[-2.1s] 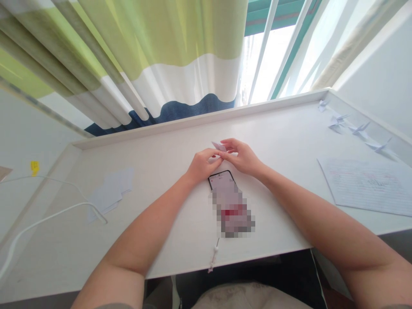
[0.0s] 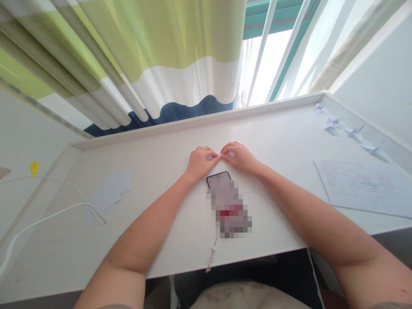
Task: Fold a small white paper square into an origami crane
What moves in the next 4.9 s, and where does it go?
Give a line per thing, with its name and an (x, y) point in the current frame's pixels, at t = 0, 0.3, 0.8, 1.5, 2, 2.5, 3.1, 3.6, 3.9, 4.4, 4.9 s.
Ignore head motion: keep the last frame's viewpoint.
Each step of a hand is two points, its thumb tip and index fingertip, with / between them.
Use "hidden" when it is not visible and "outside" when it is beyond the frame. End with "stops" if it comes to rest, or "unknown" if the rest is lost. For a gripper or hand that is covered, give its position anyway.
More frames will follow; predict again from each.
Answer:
left hand: (220, 157)/(219, 160) (218, 155)/(217, 159) (217, 157)/(216, 158) (218, 156)/(216, 158) (216, 155)/(216, 157) (216, 156)/(216, 157) (218, 156)/(216, 158) (218, 157)/(216, 157) (218, 157)/(215, 157) (219, 156)/(215, 156) (214, 154)/(210, 155)
right hand: (221, 156)/(220, 159) (220, 156)/(223, 158) (222, 156)/(223, 158) (220, 155)/(223, 158) (226, 151)/(222, 151) (224, 156)/(222, 156) (227, 157)/(223, 156) (224, 157)/(222, 157) (226, 159)/(222, 157) (226, 159)/(221, 157) (224, 159)/(218, 161)

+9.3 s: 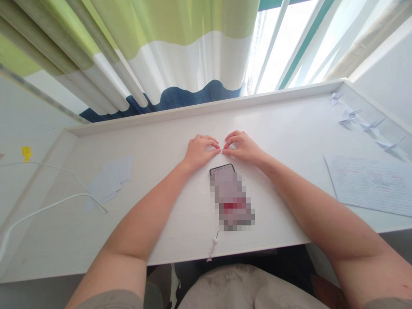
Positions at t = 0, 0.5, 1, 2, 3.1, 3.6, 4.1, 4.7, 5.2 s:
left hand: (220, 150)/(220, 151) (220, 149)/(219, 152) (219, 149)/(217, 152) (211, 135)/(212, 138) (224, 144)/(218, 149) (226, 145)/(221, 149) (225, 143)/(219, 144) (225, 146)/(223, 146) (224, 145)/(223, 144)
right hand: (222, 152)/(223, 151) (223, 149)/(221, 146) (223, 150)/(218, 151) (224, 145)/(227, 146) (221, 148)/(225, 151) (224, 144)/(225, 148) (223, 146)/(225, 146) (223, 143)/(223, 145) (228, 143)/(227, 145)

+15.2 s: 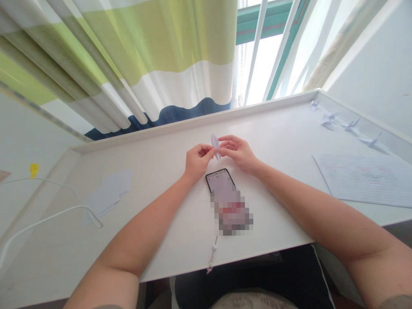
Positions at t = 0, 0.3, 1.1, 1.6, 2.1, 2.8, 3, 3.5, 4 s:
right hand: (217, 150)/(218, 142) (217, 151)/(219, 144) (217, 150)/(220, 146) (217, 151)/(218, 149) (215, 151)/(217, 143) (217, 150)/(218, 143) (217, 150)/(216, 148) (216, 149)/(215, 149) (217, 148)/(220, 151)

